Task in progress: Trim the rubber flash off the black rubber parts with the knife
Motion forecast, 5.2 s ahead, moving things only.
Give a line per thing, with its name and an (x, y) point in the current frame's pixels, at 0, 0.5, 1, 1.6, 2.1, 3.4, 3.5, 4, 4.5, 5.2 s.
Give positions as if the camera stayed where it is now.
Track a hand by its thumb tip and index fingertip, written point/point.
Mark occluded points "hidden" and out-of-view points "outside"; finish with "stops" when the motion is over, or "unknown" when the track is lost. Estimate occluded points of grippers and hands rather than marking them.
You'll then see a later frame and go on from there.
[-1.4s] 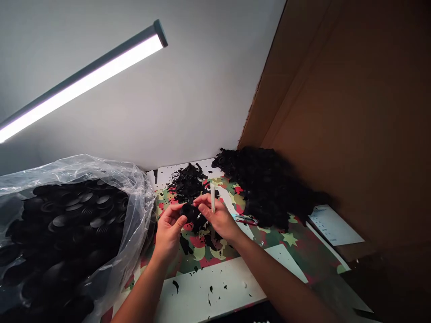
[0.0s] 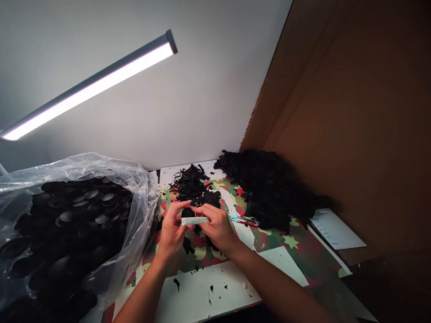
white-handled knife: (195, 221) (198, 213) (202, 204) (197, 213) (207, 190) (260, 187) (282, 179) (248, 186) (219, 188) (221, 217)
round black rubber cap: (188, 214) (188, 218) (188, 216) (194, 220) (191, 217) hidden hidden hidden hidden hidden
round black rubber cap: hidden hidden hidden hidden hidden hidden hidden hidden (206, 201) (189, 211)
left hand: (193, 216)/(190, 206) (194, 221)/(193, 209) (192, 218)/(192, 215) (198, 219)/(198, 216) (194, 219)/(193, 212) (120, 193)/(127, 184) (109, 185)/(115, 180) (183, 199)/(183, 193) (203, 213)/(202, 194) (198, 214)/(190, 209)
right hand: (198, 215)/(187, 214) (193, 214)/(193, 217) (190, 215)/(191, 214) (204, 215)/(201, 217) (205, 203)/(207, 206) (248, 182)/(242, 187) (264, 180)/(260, 185) (251, 193)/(251, 192) (206, 195)/(207, 200) (199, 210)/(201, 215)

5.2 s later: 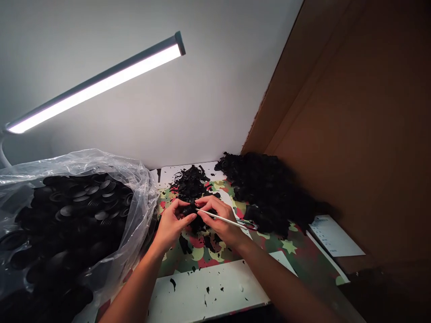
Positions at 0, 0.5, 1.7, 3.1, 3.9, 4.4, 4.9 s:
white-handled knife: (221, 218) (217, 226) (193, 230) (197, 274) (210, 212) (201, 225) (202, 233)
round black rubber cap: (189, 211) (189, 212) (190, 211) (182, 207) (195, 212) (191, 215) (189, 220)
left hand: (198, 214)/(190, 209) (197, 215)/(190, 210) (195, 215)/(196, 203) (182, 197)/(182, 205) (195, 214)/(193, 200) (197, 218)/(196, 210) (199, 225)/(191, 223)
right hand: (199, 210)/(200, 215) (199, 209)/(194, 210) (196, 212)/(198, 216) (196, 226)/(201, 242) (200, 208)/(195, 209) (202, 213)/(195, 215) (196, 220)/(204, 231)

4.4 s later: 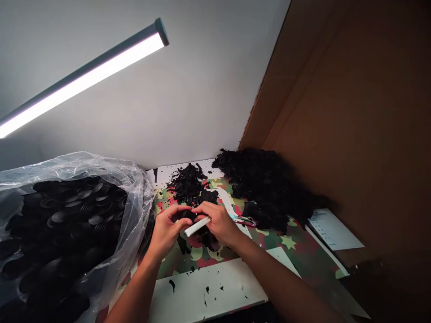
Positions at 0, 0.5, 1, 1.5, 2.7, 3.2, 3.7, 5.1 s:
white-handled knife: (198, 226) (200, 234) (192, 248) (217, 213) (207, 215) (214, 208) (225, 197) (203, 227)
round black rubber cap: (188, 216) (185, 222) (177, 210) (189, 217) (188, 222) (191, 214) (189, 210) (174, 210)
left hand: (194, 219)/(192, 210) (196, 226)/(188, 225) (171, 203)/(177, 206) (195, 219)/(188, 212) (200, 226)/(193, 222) (199, 222)/(191, 212) (186, 212)/(186, 207) (171, 205)/(178, 203)
right hand: (199, 214)/(192, 216) (193, 222)/(201, 232) (190, 228)/(198, 241) (202, 208)/(207, 222) (206, 207)/(206, 213) (195, 214)/(198, 217) (209, 199)/(202, 212) (196, 225)/(193, 226)

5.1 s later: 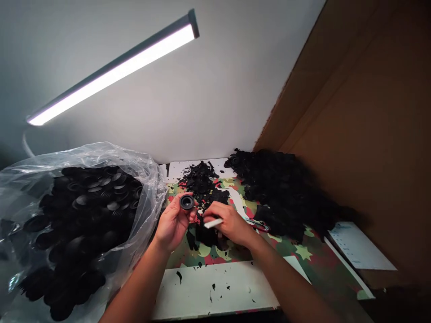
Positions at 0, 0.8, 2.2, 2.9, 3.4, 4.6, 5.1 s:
white-handled knife: (213, 223) (239, 196) (220, 242) (222, 215) (213, 225) (213, 219) (221, 204)
round black rubber cap: hidden (218, 214) (196, 211) (201, 209) (201, 211) (198, 210) (207, 213)
left hand: (185, 198)/(191, 197) (182, 191)/(180, 183) (199, 219)/(197, 188) (207, 214)/(204, 199) (207, 214)/(207, 205) (204, 205)/(200, 205) (210, 211)/(209, 215)
right hand: (207, 219)/(203, 221) (214, 203)/(219, 204) (205, 214)/(199, 220) (213, 204)/(206, 203) (209, 209)/(207, 211) (206, 204)/(208, 213) (213, 201)/(215, 208)

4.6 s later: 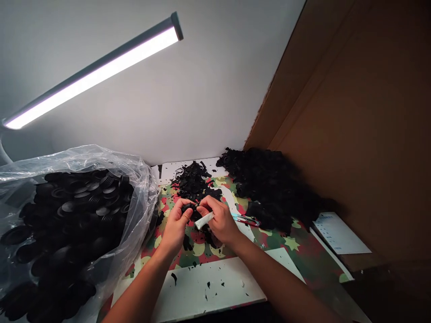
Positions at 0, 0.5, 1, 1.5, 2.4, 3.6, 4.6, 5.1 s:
white-handled knife: (205, 220) (212, 204) (205, 215) (191, 232) (217, 190) (217, 194) (209, 222) (213, 197)
round black rubber cap: (190, 212) (198, 214) (191, 206) (192, 211) (188, 208) (190, 208) (194, 212) (193, 212)
left hand: (195, 207)/(192, 207) (201, 212)/(201, 216) (195, 208)/(196, 201) (190, 212)/(195, 211) (194, 209)/(191, 204) (191, 210)/(190, 201) (195, 211)/(188, 194) (195, 213)/(182, 190)
right hand: (197, 205)/(200, 214) (205, 202)/(206, 209) (196, 207)/(195, 204) (200, 212)/(198, 219) (210, 196)/(208, 200) (207, 197)/(207, 200) (200, 208)/(195, 209) (201, 201)/(199, 205)

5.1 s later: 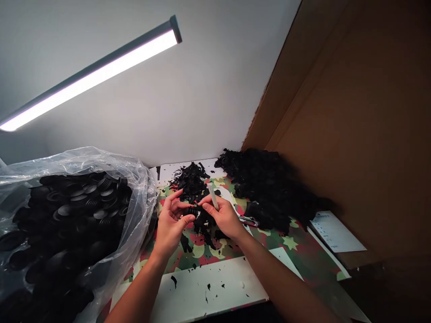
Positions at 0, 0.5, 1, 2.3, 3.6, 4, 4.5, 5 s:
white-handled knife: (213, 197) (206, 198) (231, 179) (243, 199) (227, 190) (225, 197) (167, 242) (123, 266)
round black rubber cap: (193, 213) (196, 214) (209, 228) (189, 207) (195, 215) (192, 218) hidden hidden
clear plastic bag of black rubber caps: (74, 231) (74, 231) (74, 231) (74, 231) (74, 231) (74, 231) (74, 231) (63, 258)
left hand: (196, 214)/(182, 191) (200, 215)/(191, 195) (206, 227)/(201, 212) (185, 204)/(188, 199) (195, 223)/(193, 207) (196, 229)/(195, 213) (58, 209)/(70, 196) outside
right hand: (201, 201)/(199, 206) (202, 206)/(202, 213) (213, 189)/(214, 198) (226, 188)/(212, 198) (212, 192)/(218, 204) (211, 197)/(213, 204) (163, 238)/(155, 241) (129, 250)/(127, 253)

